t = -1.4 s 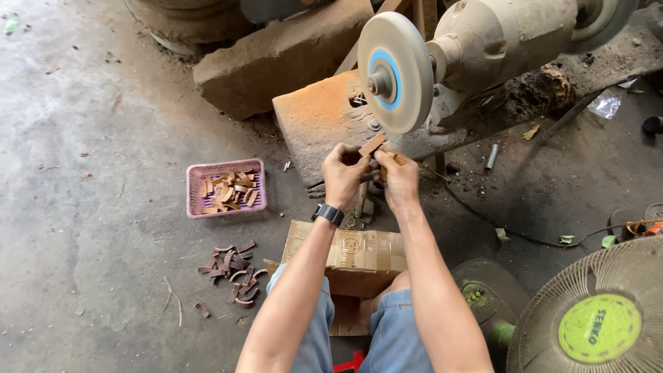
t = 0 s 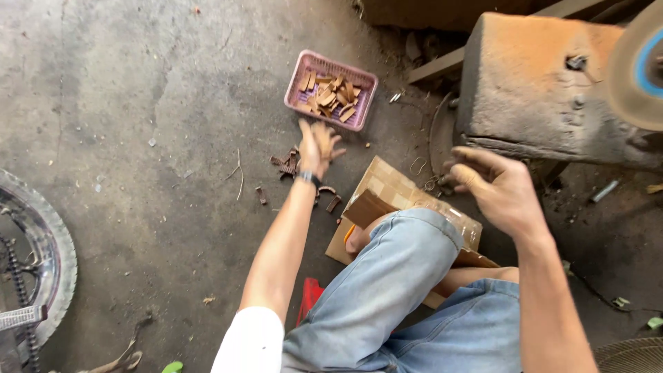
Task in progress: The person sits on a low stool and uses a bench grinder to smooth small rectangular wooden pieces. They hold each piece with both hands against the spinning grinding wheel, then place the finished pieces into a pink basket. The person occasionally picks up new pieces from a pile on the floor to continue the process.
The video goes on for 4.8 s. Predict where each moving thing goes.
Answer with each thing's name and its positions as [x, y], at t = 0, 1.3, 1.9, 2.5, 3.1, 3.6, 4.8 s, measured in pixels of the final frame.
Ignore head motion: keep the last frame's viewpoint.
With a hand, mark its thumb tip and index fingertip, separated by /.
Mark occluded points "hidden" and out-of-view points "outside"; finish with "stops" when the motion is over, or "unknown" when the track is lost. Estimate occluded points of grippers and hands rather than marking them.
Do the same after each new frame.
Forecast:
handful of dark curved wooden pieces: hidden [289, 203] [263, 215] [278, 213] [276, 223] [283, 209] [281, 224]
left hand: [300, 122]/[322, 121] [290, 211]/[292, 195] [265, 210]/[268, 205] [280, 222]/[281, 213] [278, 218]/[289, 217] [293, 205]/[291, 195] [294, 217]/[291, 212]
right hand: [456, 169]/[452, 152] [425, 267]/[416, 227] [429, 271]/[419, 228] [413, 261]/[406, 219] [293, 242]/[303, 211] [299, 205]/[298, 182] [354, 263]/[366, 222]

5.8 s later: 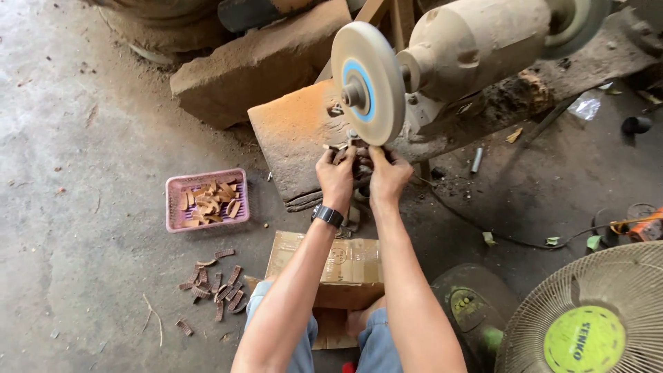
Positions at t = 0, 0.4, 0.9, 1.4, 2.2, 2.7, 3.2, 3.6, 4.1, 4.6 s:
handful of dark curved wooden pieces: [359, 155] [382, 140] [369, 134] [378, 131] [372, 132] [379, 134] [383, 124] [388, 130] [375, 122] [386, 131]
left hand: [353, 147]/[352, 148] [383, 134]/[380, 131] [367, 136]/[362, 126] [381, 125]/[376, 119] [374, 133]/[368, 127] [372, 134]/[367, 130] [379, 122]/[375, 122] [387, 122]/[382, 119] [367, 125]/[361, 116] [385, 122]/[381, 119]
right hand: [373, 143]/[372, 140] [407, 125]/[408, 120] [387, 129]/[386, 124] [395, 126]/[393, 114] [386, 134]/[386, 121] [391, 129]/[390, 123] [399, 127]/[399, 123] [408, 116]/[409, 111] [388, 123]/[384, 123] [402, 122]/[402, 108]

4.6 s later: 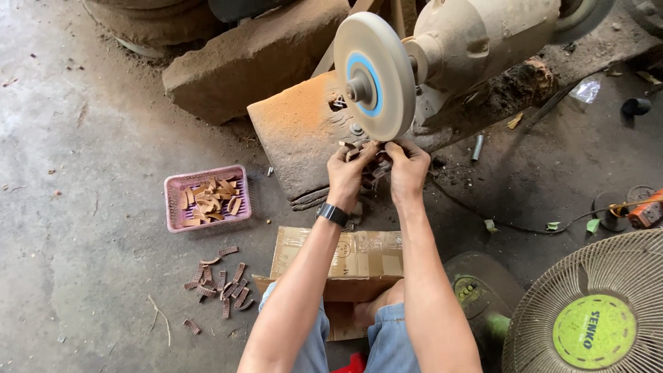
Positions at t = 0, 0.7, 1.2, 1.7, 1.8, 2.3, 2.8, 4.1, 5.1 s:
handful of dark curved wooden pieces: [375, 154] [372, 153] [363, 155] [365, 178] [367, 178] [362, 146] [386, 159] [374, 154] [371, 153]
left hand: [373, 147]/[369, 143] [373, 147]/[365, 143] [368, 157]/[360, 152] [374, 194]/[372, 192] [376, 189]/[374, 188] [357, 145]/[356, 144] [377, 145]/[380, 145] [369, 150]/[364, 153] [361, 153]/[359, 150]
right hand: [390, 144]/[388, 131] [386, 146]/[383, 135] [376, 145]/[376, 140] [366, 173]/[363, 170] [373, 163]/[371, 163] [376, 142]/[379, 136] [397, 138]/[399, 135] [384, 145]/[380, 139] [380, 149]/[378, 141]

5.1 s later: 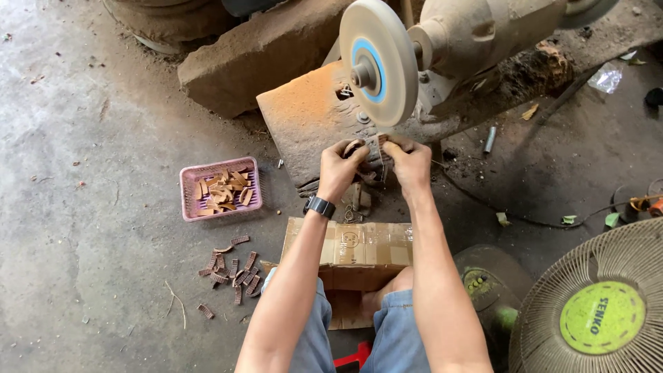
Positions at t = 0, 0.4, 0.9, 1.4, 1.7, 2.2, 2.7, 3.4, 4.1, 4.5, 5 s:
handful of dark curved wooden pieces: [377, 148] [372, 141] [372, 144] [378, 147] [382, 145] [379, 143] [373, 144] [383, 146] [362, 142] [383, 150] [372, 147]
left hand: [367, 148]/[365, 146] [363, 135]/[362, 137] [367, 140]/[362, 142] [370, 140]/[366, 140] [373, 141]/[369, 142] [373, 138]/[371, 139] [367, 148]/[362, 149] [376, 160]/[380, 151] [352, 137]/[353, 139] [371, 136]/[373, 137] [365, 144]/[363, 146]
right hand: [386, 144]/[384, 136] [381, 148]/[387, 134] [385, 131]/[387, 131] [390, 135]/[386, 134] [389, 137]/[384, 135] [387, 135]/[384, 128] [379, 137]/[380, 130] [397, 139]/[397, 141] [374, 135]/[378, 129] [392, 130]/[394, 132] [384, 135]/[384, 141]

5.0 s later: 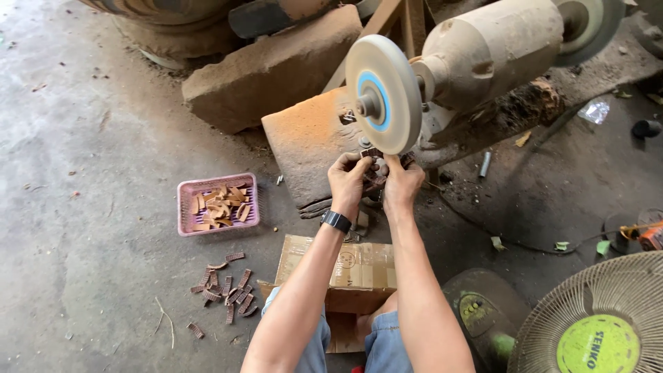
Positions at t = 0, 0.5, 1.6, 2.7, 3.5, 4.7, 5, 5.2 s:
right hand: [387, 149]/[387, 154] [388, 155]/[386, 153] [391, 156]/[391, 148] [392, 162]/[393, 158] [383, 154]/[383, 158] stops

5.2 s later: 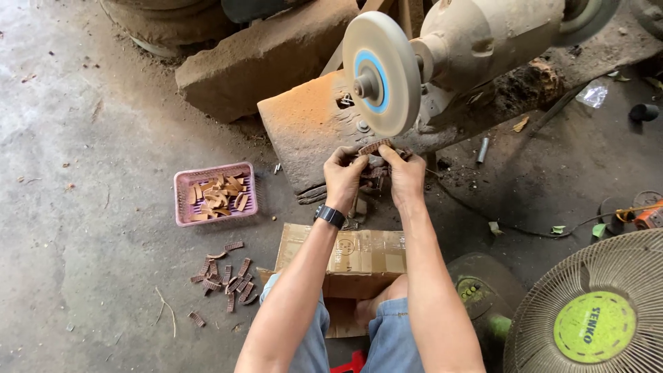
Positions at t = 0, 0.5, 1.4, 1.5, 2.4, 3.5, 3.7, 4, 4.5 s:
handful of dark curved wooden pieces: [374, 151] [371, 168] [389, 154] [392, 153] [387, 155] [377, 156] [378, 150] [377, 151] [395, 153]
left hand: [365, 155]/[360, 150] [353, 145]/[353, 143] [379, 144]/[379, 144] [383, 143]/[383, 144] [381, 146]/[377, 146] [372, 151]/[367, 152] [373, 156]/[366, 156] [378, 155]/[373, 144] [386, 148]/[386, 149]
right hand: [383, 147]/[386, 138] [365, 168]/[366, 170] [399, 142]/[403, 140] [402, 137]/[411, 134] [393, 144]/[392, 139] [383, 151]/[384, 143] [379, 148]/[384, 140] [384, 153]/[384, 147] [405, 146]/[407, 142]

